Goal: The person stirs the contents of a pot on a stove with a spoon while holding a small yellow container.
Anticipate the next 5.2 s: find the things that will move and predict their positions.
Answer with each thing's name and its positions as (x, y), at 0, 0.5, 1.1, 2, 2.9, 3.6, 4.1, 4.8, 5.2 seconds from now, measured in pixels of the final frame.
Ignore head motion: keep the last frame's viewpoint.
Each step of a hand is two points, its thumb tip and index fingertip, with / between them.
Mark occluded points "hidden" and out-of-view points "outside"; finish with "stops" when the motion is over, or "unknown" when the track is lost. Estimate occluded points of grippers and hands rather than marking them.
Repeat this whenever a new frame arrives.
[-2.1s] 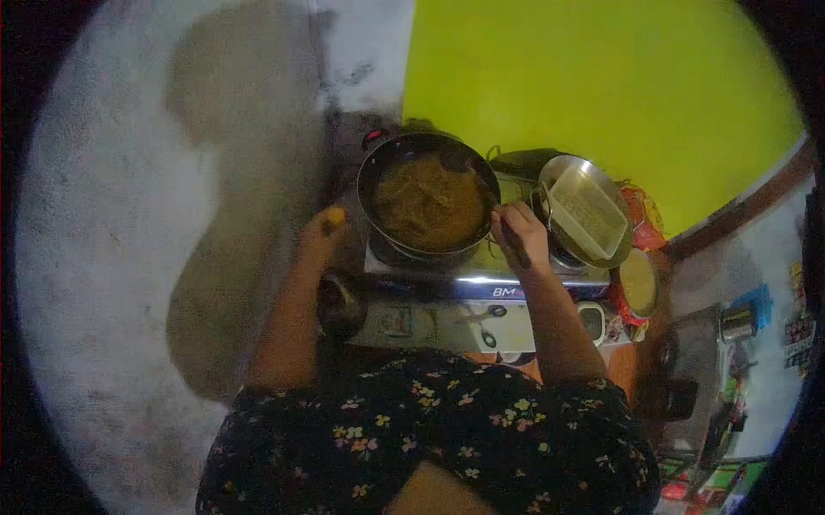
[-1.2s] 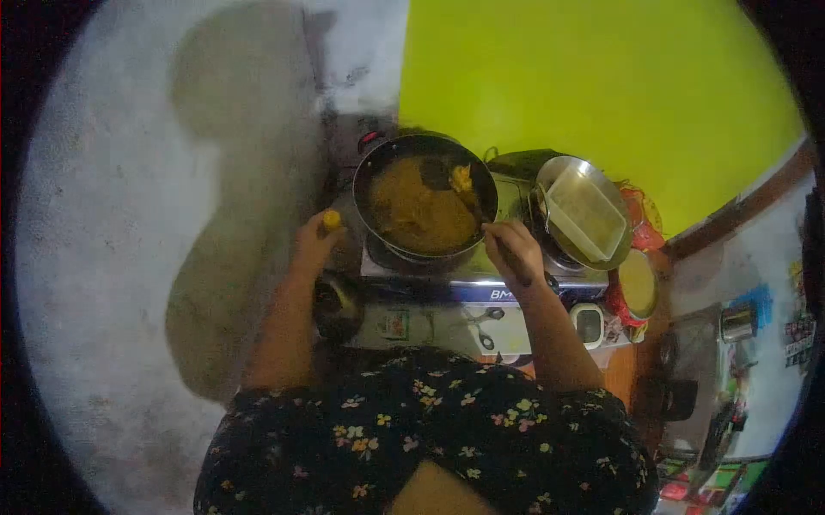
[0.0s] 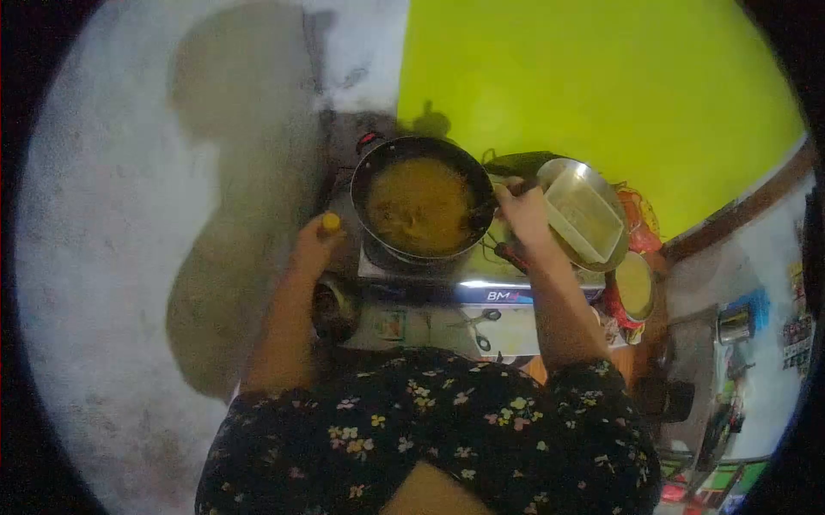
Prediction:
long-handled metal cooking spoon: (495, 201) (472, 204) (467, 195) (451, 214) (480, 225) (483, 209) (505, 217) (489, 191) (439, 185)
right hand: (495, 189)/(496, 191) (486, 201)/(483, 203) (475, 221)/(466, 201) (469, 235)/(461, 220) (494, 239)/(489, 225) (498, 233)/(492, 220) (527, 231)/(524, 222) (505, 205)/(502, 193) (446, 203)/(443, 187)

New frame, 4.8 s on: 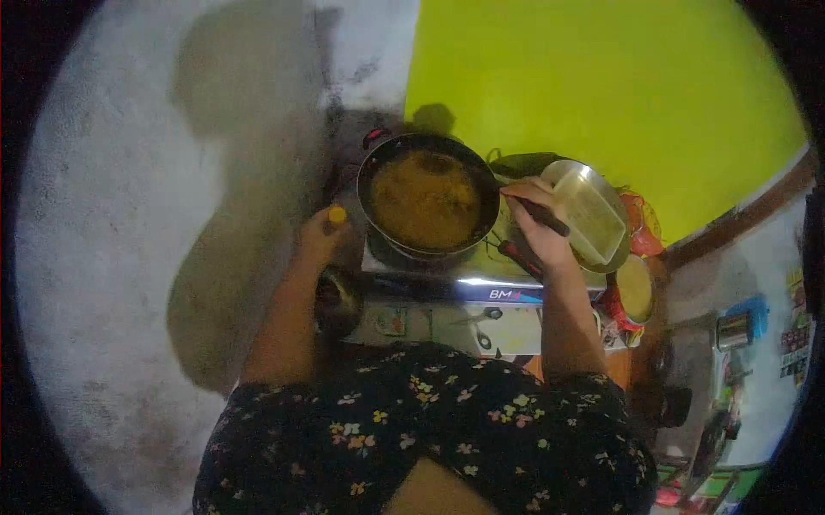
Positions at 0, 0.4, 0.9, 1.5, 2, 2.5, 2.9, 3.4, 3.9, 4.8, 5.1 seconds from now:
long-handled metal cooking spoon: (496, 187) (446, 181) (478, 193) (450, 195) (509, 201) (463, 209) (475, 184) (445, 202) (493, 201) (471, 212) (473, 205)
right hand: (511, 201)/(508, 189) (452, 200)/(449, 183) (488, 207)/(486, 195) (463, 215)/(456, 202) (527, 215)/(525, 204) (480, 227)/(474, 216) (484, 196)/(480, 184) (458, 227)/(452, 214) (504, 221)/(506, 206) (486, 211)/(489, 216) (488, 213)/(493, 215)

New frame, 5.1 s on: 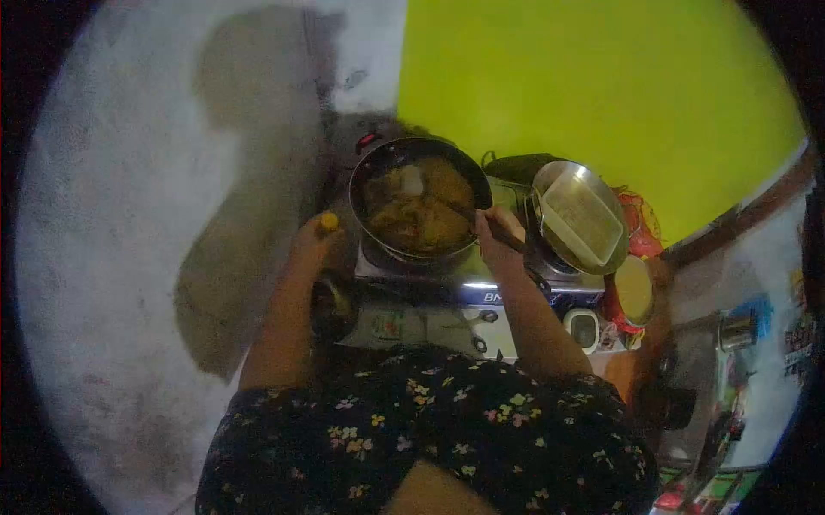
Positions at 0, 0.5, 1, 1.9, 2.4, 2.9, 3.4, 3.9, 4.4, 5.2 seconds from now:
long-handled metal cooking spoon: (462, 210) (444, 246) (447, 218) (480, 213) (471, 204) (438, 240) (434, 231) (483, 203) (476, 221) (454, 225)
right hand: (477, 217)/(482, 220) (453, 260)/(455, 254) (463, 250)/(466, 245) (501, 208)/(500, 214) (494, 208)/(492, 211) (445, 246)/(452, 245) (449, 266)/(455, 263) (491, 219)/(491, 215) (486, 219)/(484, 221) (466, 228)/(464, 221)

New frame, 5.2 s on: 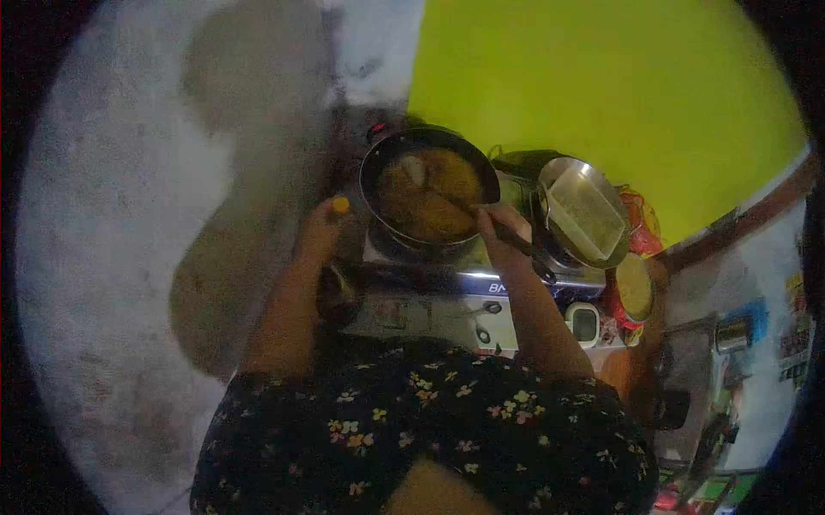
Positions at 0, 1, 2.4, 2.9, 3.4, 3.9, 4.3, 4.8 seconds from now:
long-handled metal cooking spoon: (468, 210) (443, 220) (483, 214) (479, 192) (468, 207) (472, 197) (484, 197) (490, 176)
right hand: (480, 213)/(477, 206) (458, 248)/(456, 237) (489, 207)/(483, 210) (495, 196)/(492, 197) (485, 202)/(482, 205) (485, 191)/(485, 196) (502, 190)/(496, 193) (502, 175)/(499, 173)

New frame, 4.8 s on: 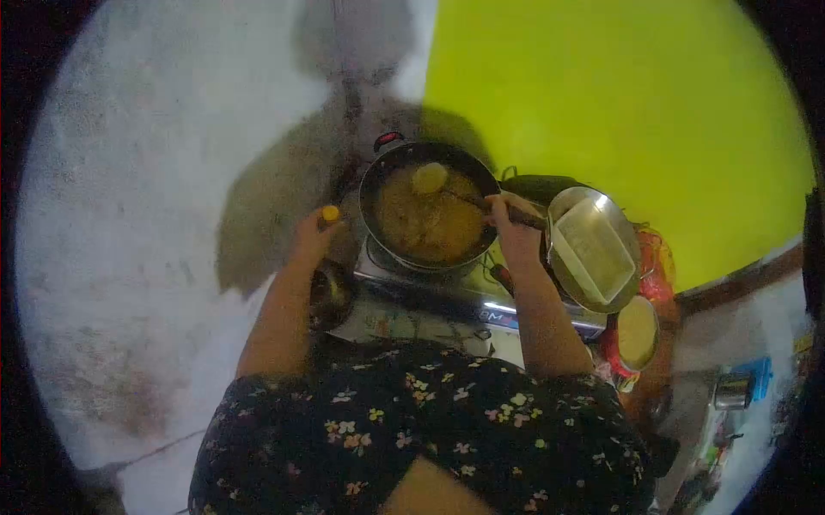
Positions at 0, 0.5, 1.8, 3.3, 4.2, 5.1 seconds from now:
long-handled metal cooking spoon: (481, 203) (506, 197) (487, 216) (485, 212) (493, 216) (478, 213)
right hand: (493, 204)/(491, 201) (519, 203)/(518, 201) (503, 214)/(498, 214) (500, 205)/(496, 210) (503, 232)/(504, 222) (491, 231)/(492, 225)

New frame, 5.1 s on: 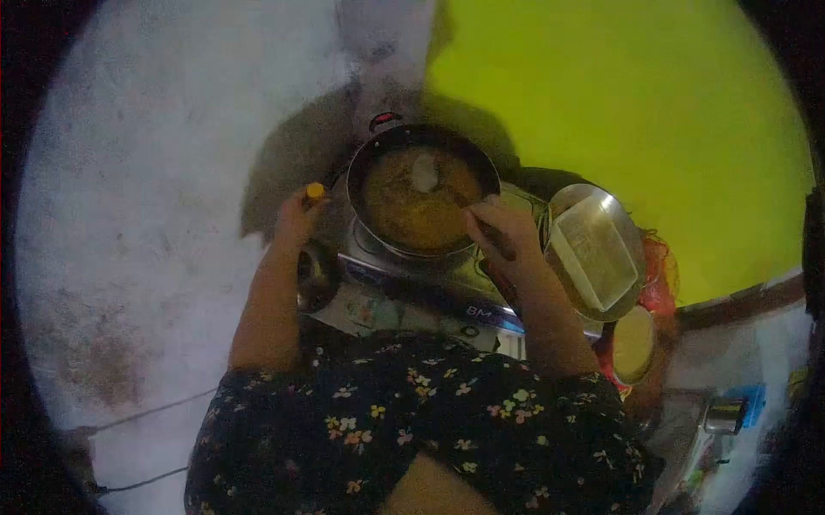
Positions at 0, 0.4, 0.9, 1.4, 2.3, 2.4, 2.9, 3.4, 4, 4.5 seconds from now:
long-handled metal cooking spoon: (463, 206) (465, 205) (482, 199) (476, 201) (475, 202) (476, 199) (424, 179) (433, 196) (428, 185) (418, 161)
right hand: (476, 227)/(477, 221) (476, 227)/(474, 216) (503, 194)/(496, 197) (496, 197)/(490, 200) (493, 194)/(487, 200) (495, 192)/(488, 197) (434, 176)/(437, 174) (447, 186)/(445, 191) (437, 175)/(438, 186) (422, 163)/(426, 158)

